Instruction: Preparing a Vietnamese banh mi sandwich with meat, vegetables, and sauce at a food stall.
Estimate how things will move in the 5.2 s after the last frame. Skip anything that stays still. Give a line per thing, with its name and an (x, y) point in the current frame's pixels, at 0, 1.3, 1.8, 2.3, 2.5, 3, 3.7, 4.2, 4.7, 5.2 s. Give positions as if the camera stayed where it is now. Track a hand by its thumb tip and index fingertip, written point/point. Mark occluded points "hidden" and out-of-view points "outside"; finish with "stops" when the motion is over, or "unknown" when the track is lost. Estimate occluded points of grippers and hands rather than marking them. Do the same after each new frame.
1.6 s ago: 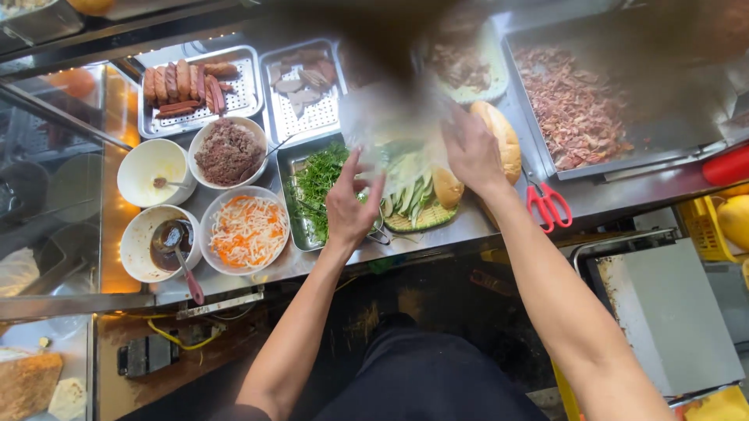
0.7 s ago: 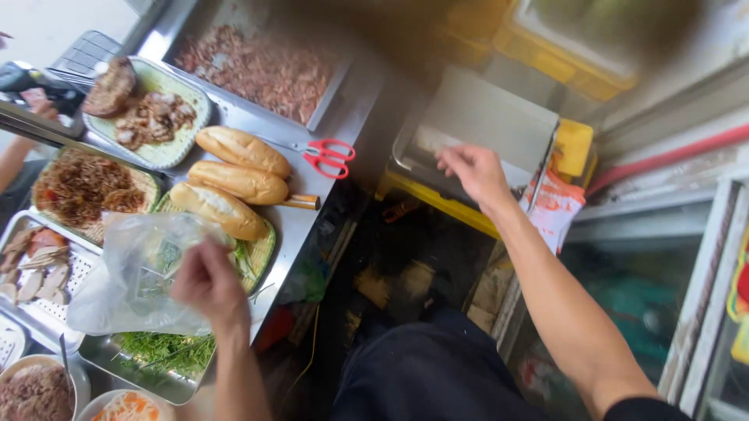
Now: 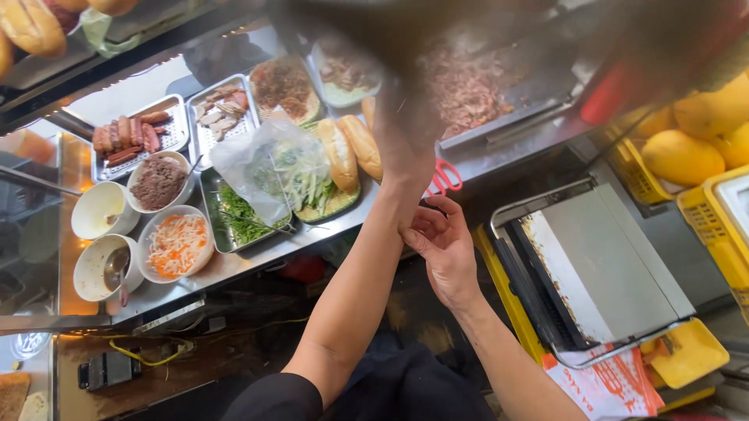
pink banknote: hidden hidden hidden hidden (134, 163) (123, 228) (156, 255) stops
metal cash drawer: (171, 316) (171, 316) (171, 316) (171, 316) (64, 271) (67, 252) (131, 247) stops
left hand: (395, 80)/(416, 85) (186, 154)/(201, 154) (122, 248)/(139, 239) (121, 284)/(154, 279) (120, 279)/(149, 269) (95, 293)/(132, 279) (98, 290)/(134, 280) (90, 297)/(118, 289) (73, 302)/(93, 300) (69, 309)/(83, 305)
right hand: (405, 237)/(418, 205) outside unknown

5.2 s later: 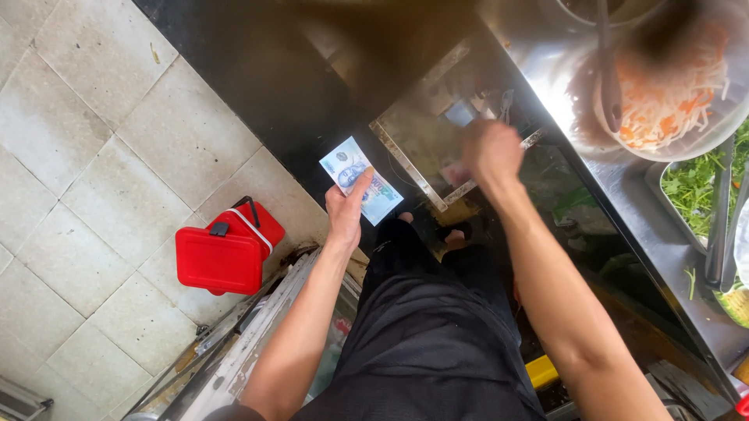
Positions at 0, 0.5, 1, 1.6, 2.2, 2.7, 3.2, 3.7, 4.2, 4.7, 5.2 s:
blue banknote: (360, 180) (363, 188) (368, 178) (568, 173) outside outside hidden hidden hidden hidden hidden
yellowish-brown banknote: hidden hidden (460, 103) (597, 177) outside outside hidden hidden hidden hidden hidden
steel sandwich press lid with black handle: hidden hidden hidden outside outside outside outside outside outside outside (748, 416)
left hand: (368, 175)/(370, 169) (372, 184)/(374, 169) (370, 166)/(382, 161) (610, 176)/(618, 163) outside outside/(738, 203) outside outside outside outside outside
right hand: (471, 136)/(476, 136) (435, 130)/(452, 128) (474, 109)/(477, 101) (638, 211)/(679, 158) outside outside unknown

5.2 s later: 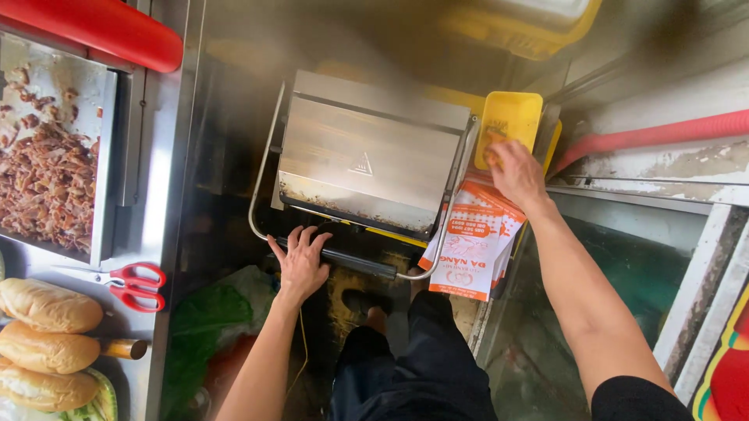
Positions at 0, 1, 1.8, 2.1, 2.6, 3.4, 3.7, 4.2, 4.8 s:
steel sandwich press lid with black handle: (365, 158) (407, 154) (409, 169) (410, 161) (388, 147) (363, 163) (364, 161) (365, 161) (370, 162)
orange-handled basting brush: (494, 150) hidden hidden hidden (485, 166) (523, 157) (529, 164) (535, 156) (518, 156)
left hand: (322, 267)/(327, 236) (320, 248)/(317, 233) (318, 251)/(317, 246) (318, 250)/(319, 242) (318, 251)/(316, 237) (292, 257)/(298, 244) stops
right hand: (496, 163)/(493, 150) (351, 268)/(345, 268) (352, 227)/(352, 221) (356, 242)/(353, 241) (467, 227)/(460, 221) (516, 163)/(522, 155) (532, 162)/(536, 161) (540, 147)/(541, 152) (523, 146)/(525, 149)

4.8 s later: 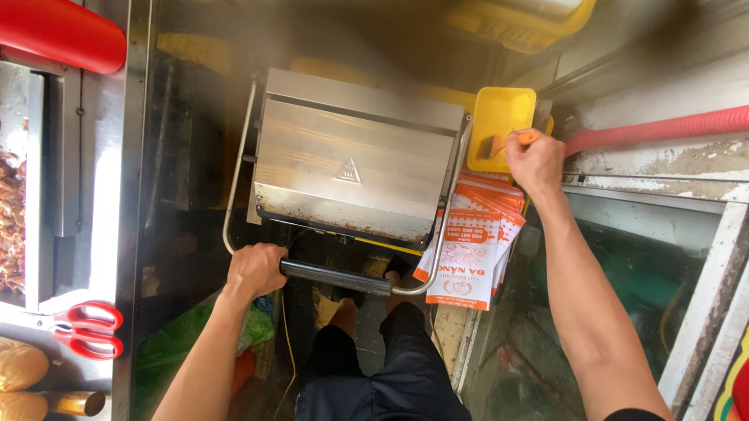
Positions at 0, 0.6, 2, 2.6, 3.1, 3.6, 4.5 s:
steel sandwich press lid with black handle: (353, 160) (362, 154) (361, 99) (362, 124) (327, 136) (318, 148) (298, 171)
orange-handled basting brush: (515, 140) (500, 153) (68, 321) (260, 260) hidden hidden hidden
left hand: (276, 272)/(281, 264) (287, 265)/(292, 256) (255, 157)/(257, 145) (256, 164)/(251, 154) (254, 267)/(253, 249) unknown
right hand: (519, 129)/(521, 132) (548, 140)/(546, 139) (334, 233)/(331, 222) (400, 245)/(399, 231) (503, 163)/(515, 155) outside (563, 210)/(566, 188)

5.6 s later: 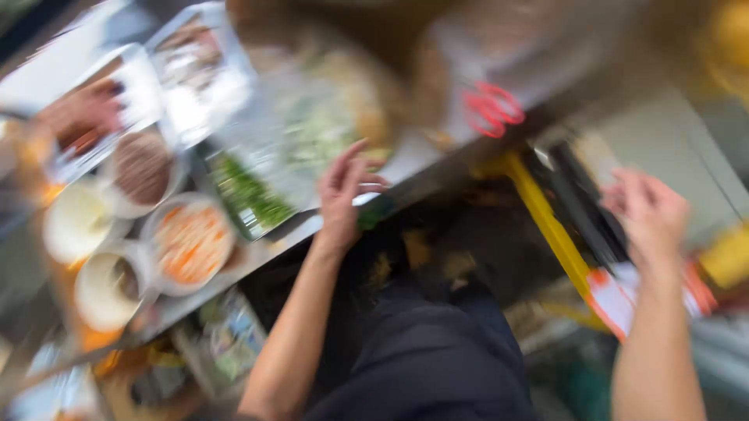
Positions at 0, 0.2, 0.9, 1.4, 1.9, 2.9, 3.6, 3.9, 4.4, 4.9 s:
white and orange paper sandwich bag: (626, 298) (626, 298) (625, 309) (720, 271) (446, 270) (251, 295) (259, 267) (267, 285) (258, 296) (259, 302)
metal tongs: hidden hidden hidden hidden hidden (214, 180) (210, 181) (129, 171) (215, 177) (197, 200)
left hand: (363, 164)/(363, 145) (420, 157)/(428, 156) (664, 254)/(659, 249) (682, 309)/(703, 275) (433, 239)/(437, 231) (229, 313)/(232, 294) (252, 278)/(256, 263) (260, 289)/(262, 275) (247, 308)/(251, 295) (250, 312)/(252, 300)
right hand: (630, 177)/(618, 178) (676, 257)/(663, 250) (608, 332)/(605, 344) (691, 283)/(704, 267) (469, 234)/(473, 224) (241, 195)/(257, 187) (221, 172)/(230, 181) (170, 212)/(164, 167) (234, 205)/(239, 176) (234, 214)/(233, 195)

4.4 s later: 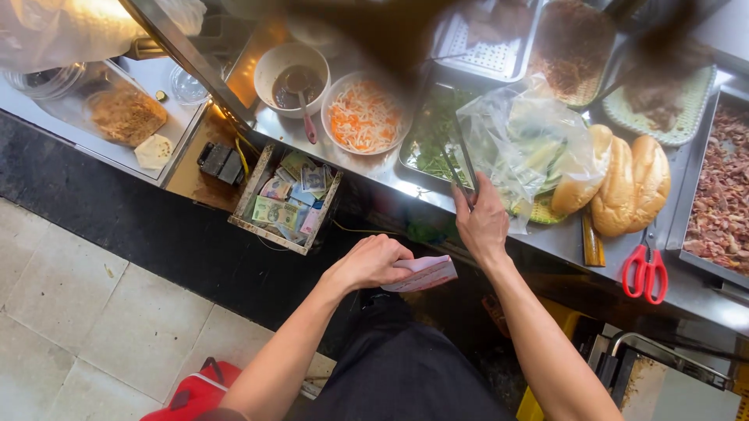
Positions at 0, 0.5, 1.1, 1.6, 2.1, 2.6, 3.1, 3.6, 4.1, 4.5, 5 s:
steel sandwich press lid with black handle: (673, 392) (673, 392) (673, 392) (673, 392) (673, 392) outside outside outside outside outside outside
white and orange paper sandwich bag: (421, 274) (421, 279) (434, 276) (554, 375) outside (565, 405) (569, 392) (578, 404) (568, 393) (582, 404) (580, 407)
metal tongs: (460, 161) (416, 159) (503, 107) outside outside outside outside outside outside outside outside
left hand: (405, 273)/(408, 265) (407, 279)/(408, 270) (420, 278)/(421, 269) (537, 362)/(542, 354) outside (575, 419)/(573, 400) (576, 396)/(578, 379) (586, 416)/(583, 398) (576, 396)/(586, 395) (587, 403)/(591, 404) (586, 405)/(590, 408)
right hand: (453, 191)/(473, 175) (429, 192)/(442, 179) (480, 158)/(492, 153) (699, 336)/(687, 321) outside outside outside outside outside outside outside

